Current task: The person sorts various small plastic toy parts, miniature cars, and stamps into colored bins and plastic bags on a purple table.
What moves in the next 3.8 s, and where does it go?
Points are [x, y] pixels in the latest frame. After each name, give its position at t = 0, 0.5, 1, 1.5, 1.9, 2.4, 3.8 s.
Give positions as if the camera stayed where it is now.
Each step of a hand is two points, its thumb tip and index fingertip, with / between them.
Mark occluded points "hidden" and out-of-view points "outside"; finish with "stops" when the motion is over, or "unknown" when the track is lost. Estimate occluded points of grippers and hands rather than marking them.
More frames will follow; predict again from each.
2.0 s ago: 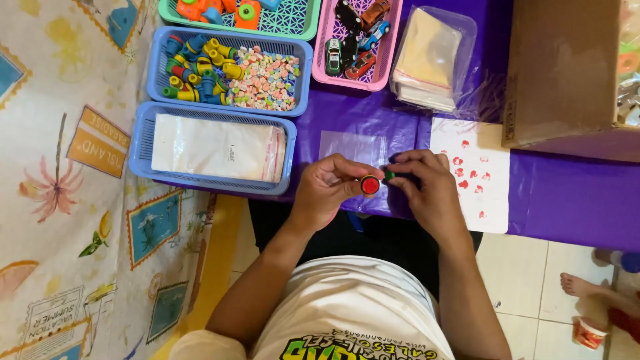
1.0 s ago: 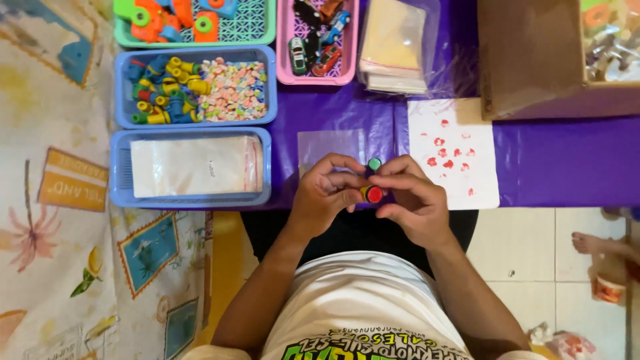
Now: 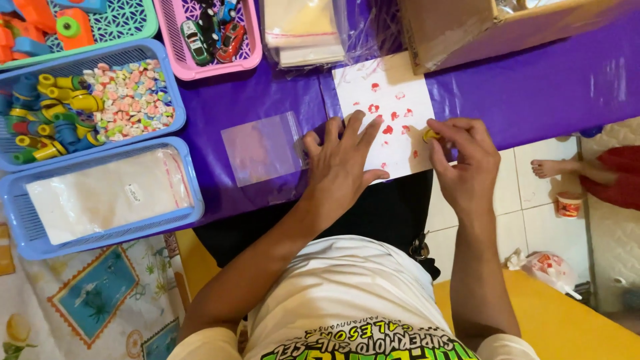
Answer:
yellow toy stamp with red ink face: [431, 135] [416, 133] [472, 117] [408, 141] [399, 143] [440, 129] [350, 151]
left hand: [384, 176]/[376, 122] [384, 175]/[376, 122] [385, 178]/[376, 123] [384, 178]/[376, 122] [384, 177]/[375, 121] [378, 158]/[376, 124] [309, 162]/[306, 140]
right hand: [432, 139]/[431, 121] [416, 137]/[416, 124] [480, 118]/[469, 103] [406, 145]/[411, 130] [397, 149]/[402, 139] [444, 135]/[428, 122] [357, 154]/[357, 142]

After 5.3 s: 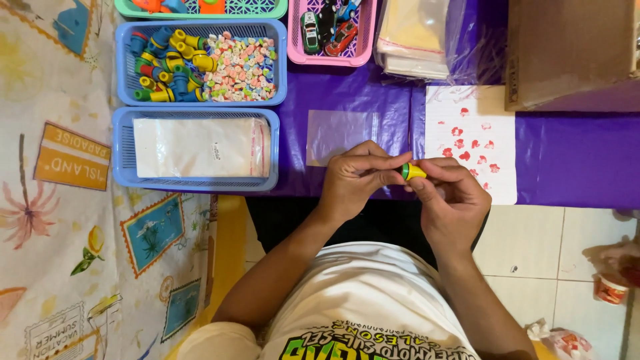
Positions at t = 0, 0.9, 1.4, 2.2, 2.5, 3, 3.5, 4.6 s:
yellow toy stamp with red ink face: [415, 173] [394, 180] [397, 172] [390, 133] hidden hidden hidden [394, 136]
green stamp cap: [406, 172] [391, 189] [391, 176] hidden hidden hidden hidden hidden
second yellow toy stamp with red ink face: hidden hidden hidden hidden hidden hidden [180, 37] [393, 212]
green stamp cap with picture sticker: hidden hidden hidden hidden hidden hidden [188, 46] [393, 212]
left hand: [408, 178]/[406, 154] [385, 188]/[384, 178] [384, 172]/[385, 162] [328, 154]/[336, 144] [276, 160]/[264, 137] [181, 138]/[167, 98] [182, 122]/[169, 97] [388, 209]/[394, 199]
right hand: [414, 178]/[424, 164] [381, 195]/[399, 161] [387, 183]/[401, 154] [381, 144]/[378, 122] [294, 159]/[283, 131] [201, 41]/[207, 47] [191, 44]/[181, 32] [384, 227]/[398, 196]

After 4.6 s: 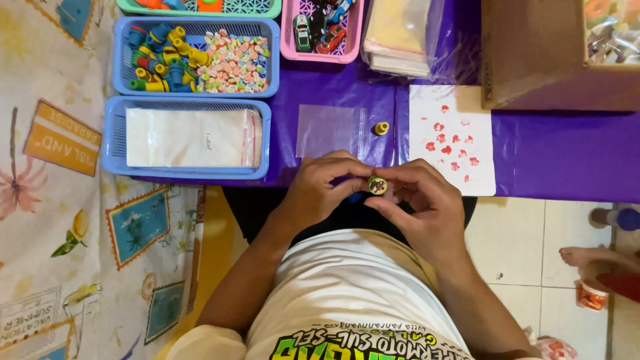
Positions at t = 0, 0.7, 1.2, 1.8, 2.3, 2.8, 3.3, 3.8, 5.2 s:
second yellow toy stamp with red ink face: [377, 185] [364, 177] [364, 148] [365, 112] [373, 106] [370, 122] [361, 112] [358, 119] [367, 111]
green stamp cap with picture sticker: [377, 185] [363, 177] [364, 148] [366, 112] [372, 108] [372, 123] [362, 113] hidden [381, 107]
left hand: [372, 183]/[378, 173] [357, 175]/[364, 170] [353, 148]/[364, 141] [356, 107]/[366, 98] [364, 107]/[376, 90] [360, 119]/[374, 107] [354, 111]/[361, 96] [358, 115]/[359, 104] [368, 118]/[364, 87]
right hand: [368, 200]/[382, 168] [373, 171]/[367, 165] [360, 152]/[367, 148] [367, 122]/[369, 107] [380, 105]/[376, 95] [368, 132]/[375, 118] [372, 106]/[365, 104] [371, 109]/[369, 108] [376, 113]/[383, 104]

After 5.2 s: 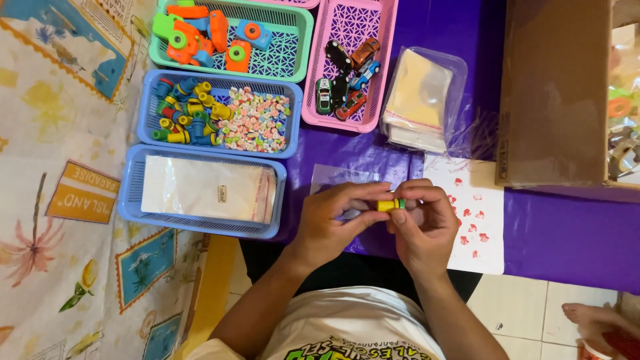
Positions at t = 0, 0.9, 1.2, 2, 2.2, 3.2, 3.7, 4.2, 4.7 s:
second yellow toy stamp with red ink face: [387, 205] [388, 205] [390, 206] [382, 207] [382, 213] [373, 207] [382, 209] [381, 207] [385, 205]
green stamp cap with picture sticker: [401, 204] [401, 204] [401, 205] [394, 206] [397, 210] [387, 211] [396, 211] [396, 209] hidden
left hand: [388, 214]/[387, 186] [386, 209]/[388, 195] [388, 212]/[390, 192] [380, 214]/[379, 199] [388, 222]/[387, 202] [377, 217]/[380, 200] [387, 218]/[389, 198] [391, 217]/[389, 195] [393, 212]/[387, 190]
right hand: [396, 208]/[403, 195] [398, 203]/[403, 199] [401, 203]/[401, 198] [394, 211]/[393, 194] [396, 215]/[389, 200] [394, 217]/[391, 188] [408, 215]/[386, 203] [408, 218]/[389, 196] [401, 196]/[389, 185]

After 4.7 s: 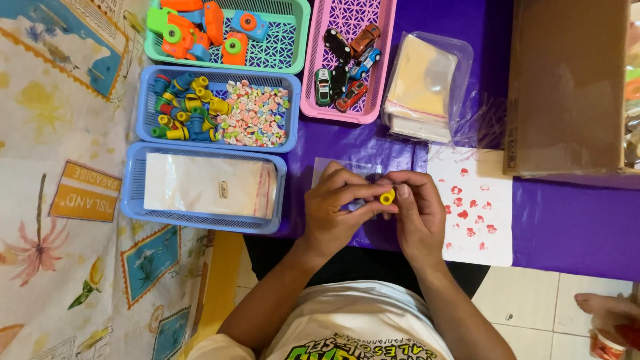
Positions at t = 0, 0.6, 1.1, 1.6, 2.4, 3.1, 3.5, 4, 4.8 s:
second yellow toy stamp with red ink face: [386, 198] [391, 193] [390, 192] [387, 196] [391, 203] [396, 204] [402, 202] [394, 206] [389, 206]
green stamp cap with picture sticker: hidden hidden [391, 202] [387, 197] [393, 192] [398, 194] [404, 190] [394, 194] [393, 195]
left hand: [394, 205]/[386, 183] [389, 202]/[386, 180] [391, 210]/[391, 171] [388, 203]/[386, 186] [385, 203]/[387, 216] [395, 208]/[388, 210] [402, 225]/[381, 195] [395, 215]/[392, 183] [389, 209]/[378, 194]
right hand: [403, 188]/[390, 177] [390, 200]/[396, 187] [399, 203]/[398, 191] [392, 203]/[403, 182] [402, 204]/[399, 180] [406, 202]/[400, 188] [417, 196]/[401, 184] [407, 195]/[398, 189] [403, 198]/[398, 191]

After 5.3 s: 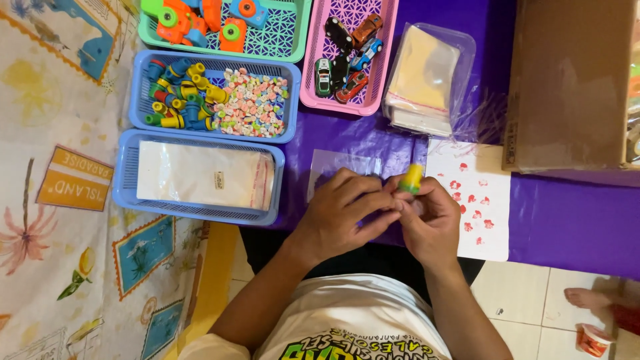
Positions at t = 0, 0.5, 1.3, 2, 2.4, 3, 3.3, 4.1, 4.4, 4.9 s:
second yellow toy stamp with red ink face: [412, 177] [402, 135] [382, 167] [390, 185] [385, 182] [395, 200] [397, 205] [378, 197] [378, 198] [370, 195]
green stamp cap with picture sticker: [409, 187] [393, 139] [389, 168] [386, 195] [379, 191] [395, 201] [397, 206] [386, 196] [407, 188] hidden
left hand: [399, 210]/[392, 204] [373, 175]/[363, 185] [374, 162]/[373, 152] [380, 187]/[386, 174] [373, 175]/[387, 173] [405, 217]/[400, 186] [406, 219]/[399, 186] [382, 203]/[377, 180] [383, 205]/[372, 179] [377, 200]/[358, 168]
right hand: [395, 200]/[398, 197] [412, 164]/[412, 150] [379, 172]/[381, 149] [417, 175]/[396, 177] [399, 178]/[396, 168] [406, 188]/[400, 186] [408, 194]/[403, 194] [382, 201]/[386, 192] [420, 189]/[408, 179] [377, 197]/[372, 196]

